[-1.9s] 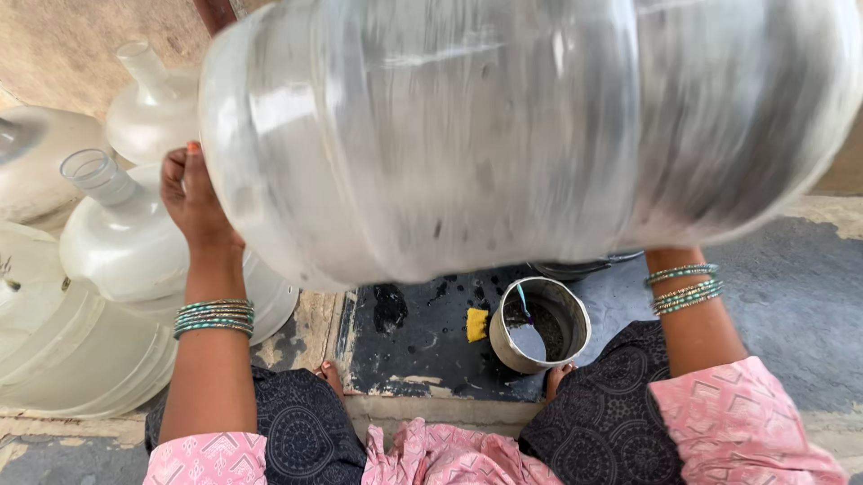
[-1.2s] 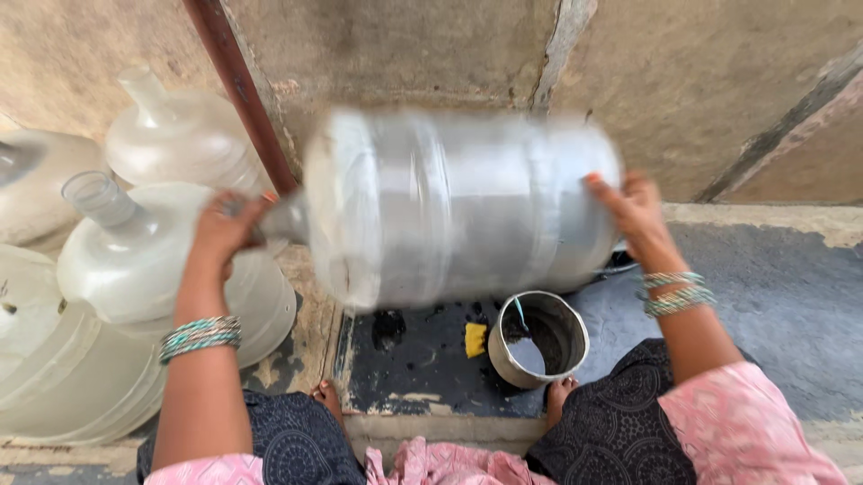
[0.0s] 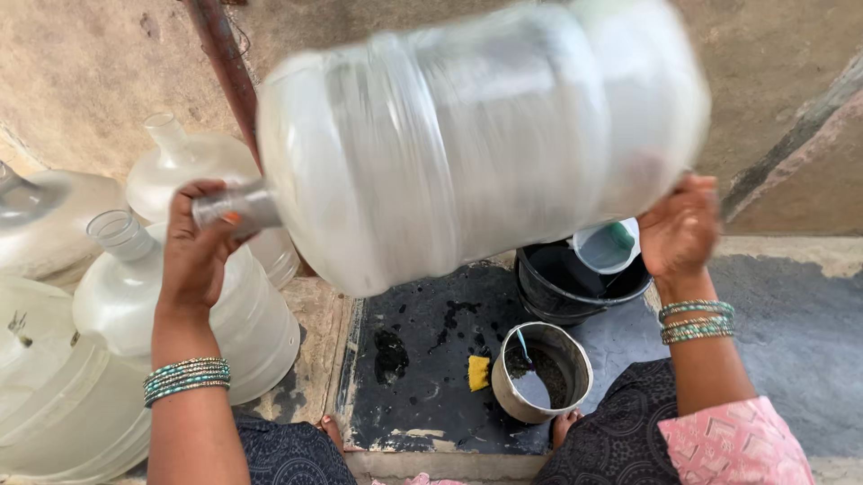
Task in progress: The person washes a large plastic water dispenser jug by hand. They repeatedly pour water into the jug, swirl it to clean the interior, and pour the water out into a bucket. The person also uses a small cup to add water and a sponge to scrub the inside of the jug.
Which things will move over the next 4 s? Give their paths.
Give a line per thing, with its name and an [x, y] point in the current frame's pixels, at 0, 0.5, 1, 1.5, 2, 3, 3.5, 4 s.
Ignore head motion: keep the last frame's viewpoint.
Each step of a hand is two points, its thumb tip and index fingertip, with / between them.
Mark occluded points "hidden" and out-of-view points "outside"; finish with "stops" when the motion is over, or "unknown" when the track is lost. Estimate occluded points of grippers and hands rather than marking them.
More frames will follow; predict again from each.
large clear plastic water jug: [472, 141] [465, 199] [465, 224] [491, 180] [449, 290] [461, 308] [524, 172] [455, 305]
left hand: [231, 222]/[212, 194] [244, 213]/[262, 226] [266, 221]/[271, 226] [202, 217]/[222, 224] [276, 260]/[279, 296] [296, 276]/[287, 312] [214, 200]/[209, 202] [283, 255]/[280, 297]
right hand: [689, 176]/[661, 157] [674, 194]/[629, 180] [606, 200]/[615, 193] [681, 176]/[638, 155] [561, 236]/[579, 251] [564, 240]/[582, 259] [682, 189]/[638, 170] [566, 241]/[577, 260]

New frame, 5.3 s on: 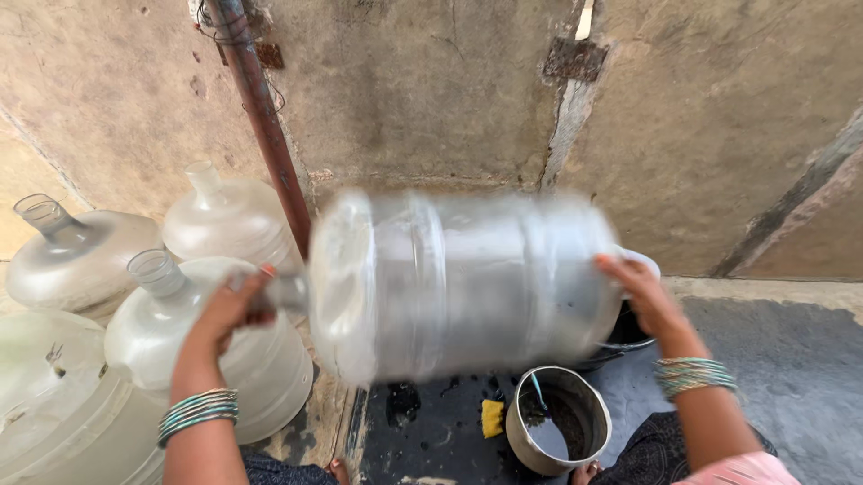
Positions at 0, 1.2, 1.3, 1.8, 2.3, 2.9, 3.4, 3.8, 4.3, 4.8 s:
large clear plastic water jug: [456, 286] [459, 203] [478, 183] [466, 285] [449, 179] [468, 300] [495, 178] [477, 222] [468, 285] [496, 206]
left hand: [267, 269]/[263, 272] [240, 262]/[234, 249] [239, 250]/[236, 247] [273, 261]/[283, 283] [201, 239]/[203, 231] [303, 266]/[310, 305] [235, 248]/[236, 239] [248, 235]/[257, 251] [281, 261]/[287, 268] [236, 241]/[245, 252]
right hand: [608, 262]/[601, 261] [662, 234]/[634, 215] [693, 237]/[651, 210] [643, 245]/[610, 244] [697, 237]/[658, 203] [619, 264]/[603, 268] [725, 249]/[689, 211] [684, 249]/[654, 221] [599, 258]/[611, 248] [686, 238]/[656, 216]

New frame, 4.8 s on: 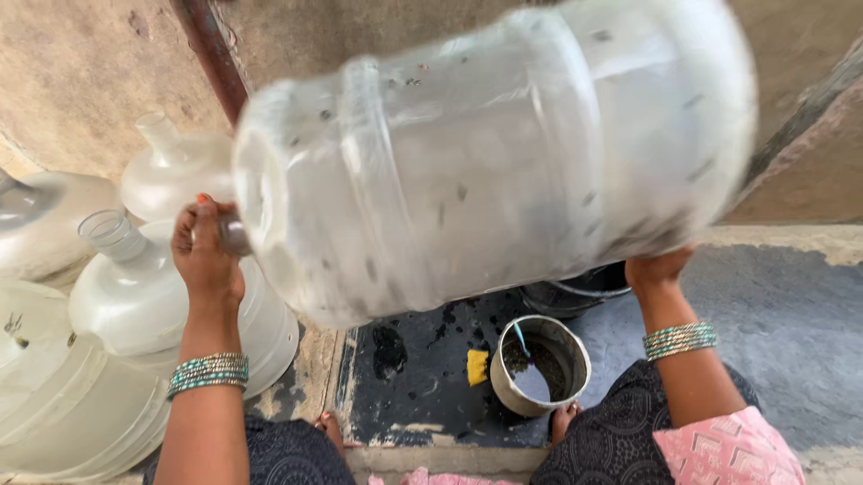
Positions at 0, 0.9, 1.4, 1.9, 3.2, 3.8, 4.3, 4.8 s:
large clear plastic water jug: [485, 162] [506, 165] [459, 279] [488, 146] [489, 153] [468, 274] [533, 159] [464, 286]
left hand: [201, 201]/[212, 214] [222, 207]/[224, 210] [291, 248]/[284, 267] [195, 217]/[197, 210] [188, 190]/[197, 199] [293, 243]/[289, 266] [190, 196]/[212, 201] [281, 245]/[283, 293]
right hand: [684, 195]/[652, 172] [693, 195]/[645, 169] [609, 209]/[603, 225] [733, 210]/[681, 165] [669, 188]/[644, 166] [587, 216]/[594, 222] [699, 182]/[664, 146] [595, 226]/[595, 233]

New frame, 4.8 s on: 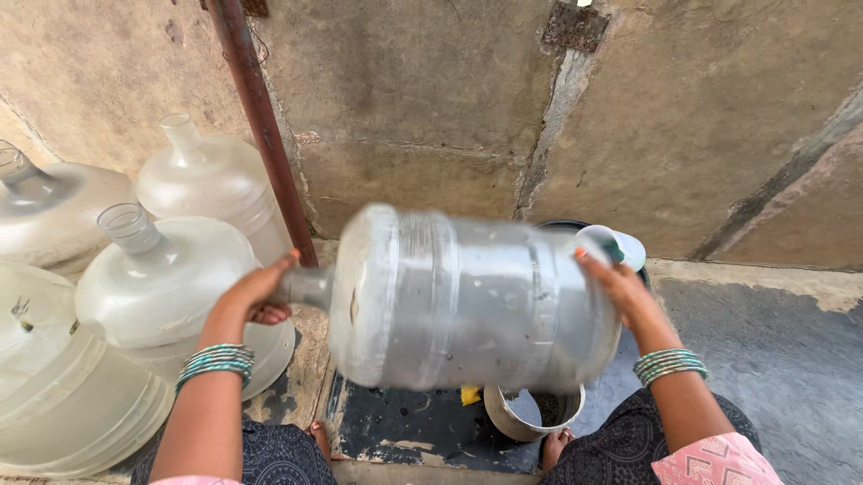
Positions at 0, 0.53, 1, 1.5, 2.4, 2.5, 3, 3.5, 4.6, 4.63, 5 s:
large clear plastic water jug: [467, 299] [543, 172] [474, 252] [496, 168] [461, 251] [486, 190] [487, 204] [465, 245] [454, 208] [459, 187] [496, 182]
left hand: [291, 248]/[288, 295] [252, 208]/[253, 204] [263, 220]/[283, 259] [237, 224]/[238, 207] [274, 230]/[269, 230] [253, 219]/[247, 197] [250, 202]/[268, 212] [266, 230]/[257, 226] [221, 221]/[219, 203] [216, 220]/[215, 201] [233, 215]/[236, 210]
right hand: [596, 248]/[596, 255] [748, 228]/[709, 188] [655, 224]/[623, 218] [718, 229]/[678, 192] [605, 248]/[607, 245] [653, 237]/[661, 215] [684, 227]/[651, 204] [614, 239]/[620, 226] [631, 240]/[621, 221] [653, 236]/[632, 215] [682, 220]/[648, 195]

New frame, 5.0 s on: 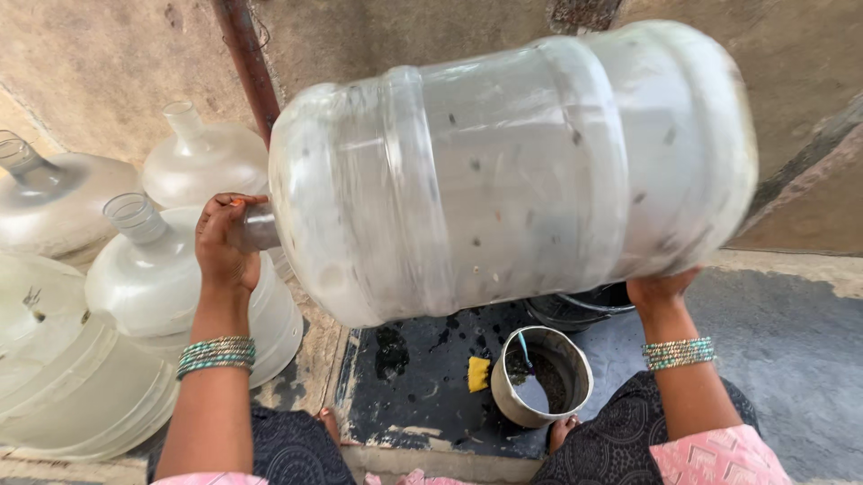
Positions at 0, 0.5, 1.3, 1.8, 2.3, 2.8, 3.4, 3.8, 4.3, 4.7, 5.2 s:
large clear plastic water jug: [504, 178] [474, 309] [474, 222] [492, 215] [505, 234] [491, 238] [487, 217] [476, 312] [538, 211] [480, 265] [505, 161]
left hand: [239, 209]/[242, 204] [306, 254]/[296, 282] [246, 205]/[265, 222] [267, 223]/[264, 205] [301, 219]/[309, 227] [287, 209]/[272, 207] [250, 210]/[257, 211] [309, 265]/[296, 306] [251, 207]/[265, 219] [272, 218]/[288, 257] [232, 218]/[219, 176]
right hand: [695, 217]/[659, 192] [587, 252]/[599, 263] [682, 241]/[644, 224] [712, 239]/[678, 238] [704, 237]/[681, 216] [641, 235]/[644, 228] [691, 241]/[653, 214] [603, 249]/[601, 262] [723, 235]/[687, 194] [657, 230]/[621, 229] [725, 231]/[691, 198]

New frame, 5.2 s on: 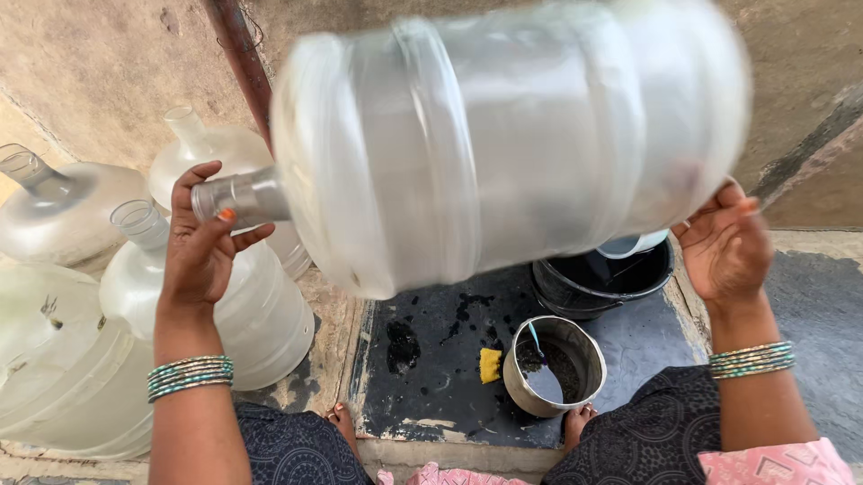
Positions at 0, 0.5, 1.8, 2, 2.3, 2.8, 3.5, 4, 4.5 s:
large clear plastic water jug: [499, 141] [493, 186] [489, 285] [481, 275] [513, 139] [482, 236] [528, 181] [487, 263] [525, 130]
left hand: [228, 218]/[212, 177] [254, 203]/[255, 204] [311, 238]/[309, 288] [304, 241]/[270, 253] [225, 190]/[240, 186] [288, 213]/[301, 238] [256, 202]/[265, 193] [315, 225]/[300, 245] [219, 198]/[218, 184]
right hand: [735, 200]/[698, 167] [719, 204]/[659, 179] [635, 222]/[617, 228] [605, 229]/[627, 233] [760, 187]/[707, 151] [657, 195]/[621, 194] [706, 207]/[670, 174] [623, 223]/[623, 233] [733, 213]/[714, 193]

